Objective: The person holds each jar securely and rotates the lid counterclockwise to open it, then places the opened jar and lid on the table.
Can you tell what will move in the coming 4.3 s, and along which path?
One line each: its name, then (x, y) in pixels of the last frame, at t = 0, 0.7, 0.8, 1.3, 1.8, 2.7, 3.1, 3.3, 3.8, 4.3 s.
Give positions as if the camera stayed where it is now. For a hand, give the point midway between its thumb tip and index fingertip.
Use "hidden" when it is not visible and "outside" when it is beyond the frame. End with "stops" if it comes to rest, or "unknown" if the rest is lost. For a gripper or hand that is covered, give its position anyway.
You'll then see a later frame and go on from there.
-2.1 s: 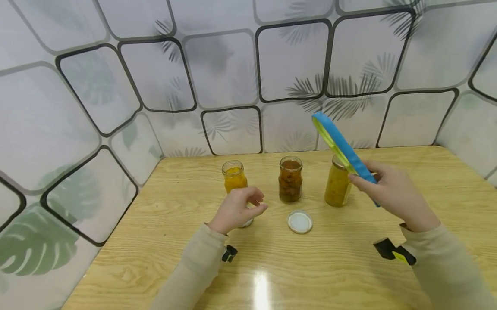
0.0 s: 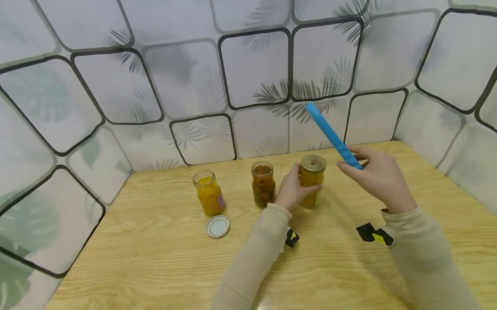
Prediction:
blue and green jar opener: (336, 139) (335, 142) (334, 142) (324, 149) (307, 166) (283, 192) (282, 194) (283, 194) (282, 187) (269, 194)
tall jar of pale yellow fruit: (311, 183) (301, 212) (297, 217) (272, 225) (267, 222) (255, 211) (255, 212) (255, 212) (259, 212) (266, 218)
gold metal jar lid: (313, 164) (303, 191) (298, 197) (272, 205) (267, 201) (255, 183) (255, 185) (256, 185) (258, 186) (269, 194)
left hand: (314, 175) (303, 203) (300, 208) (280, 218) (275, 215) (261, 198) (262, 197) (263, 197) (267, 202) (275, 203)
right hand: (341, 156) (339, 157) (338, 157) (330, 162) (318, 173) (298, 197) (298, 199) (298, 199) (298, 193) (288, 197)

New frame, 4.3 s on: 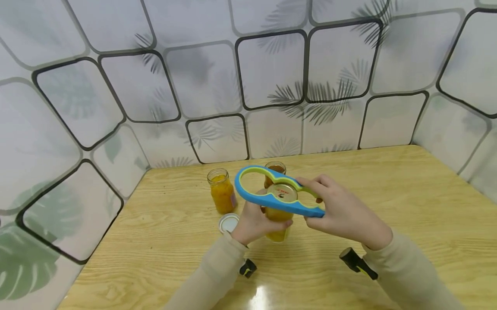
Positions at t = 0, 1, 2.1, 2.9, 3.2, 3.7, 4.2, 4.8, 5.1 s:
blue and green jar opener: (283, 194) (281, 198) (281, 210) (286, 195) (286, 195) (293, 186) (307, 171) (340, 150) (345, 146)
tall jar of pale yellow fruit: (279, 217) (278, 220) (282, 233) (283, 230) (283, 230) (284, 230) (287, 231) (307, 221) (322, 202)
gold metal jar lid: (282, 194) (282, 198) (283, 210) hidden hidden hidden hidden hidden hidden
left hand: (288, 202) (290, 210) (291, 225) (291, 223) (291, 222) (291, 227) (294, 228) (311, 216) (325, 198)
right hand: (301, 197) (299, 202) (301, 210) (303, 202) (303, 202) (308, 194) (321, 181) (349, 168) (354, 165)

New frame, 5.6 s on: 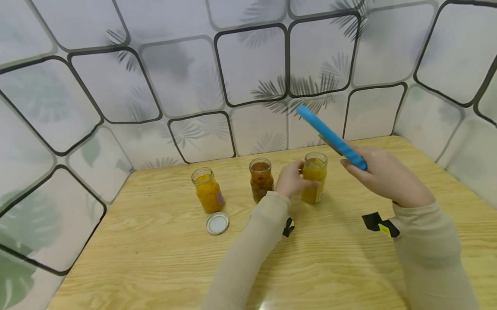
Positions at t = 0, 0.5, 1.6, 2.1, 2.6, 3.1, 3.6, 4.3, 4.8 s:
blue and green jar opener: (332, 139) (333, 134) (314, 207) (315, 217) (315, 217) (318, 196) (380, 159) (364, 186) hidden
gold metal jar lid: hidden (328, 141) (307, 203) (307, 212) stops
left hand: (315, 175) (300, 176) (243, 227) stops
right hand: (342, 161) (337, 168) (320, 221) (320, 222) (320, 221) (330, 202) (374, 165) (373, 196) unknown

